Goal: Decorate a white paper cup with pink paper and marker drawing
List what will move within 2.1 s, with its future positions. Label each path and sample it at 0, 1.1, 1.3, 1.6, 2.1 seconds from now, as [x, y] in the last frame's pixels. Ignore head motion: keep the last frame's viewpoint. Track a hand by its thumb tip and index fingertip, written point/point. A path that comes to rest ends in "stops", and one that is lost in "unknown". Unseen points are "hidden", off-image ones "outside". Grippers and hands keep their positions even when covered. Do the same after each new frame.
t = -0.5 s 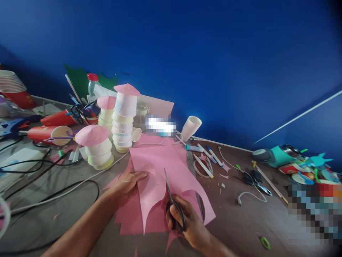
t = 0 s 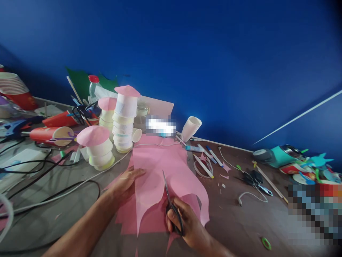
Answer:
pink paper sheet with curved cutouts: [165, 170] [162, 174] stops
black-handled scissors: [170, 203] [166, 209] stops
right hand: [168, 209]/[167, 216] [165, 216]/[158, 218] stops

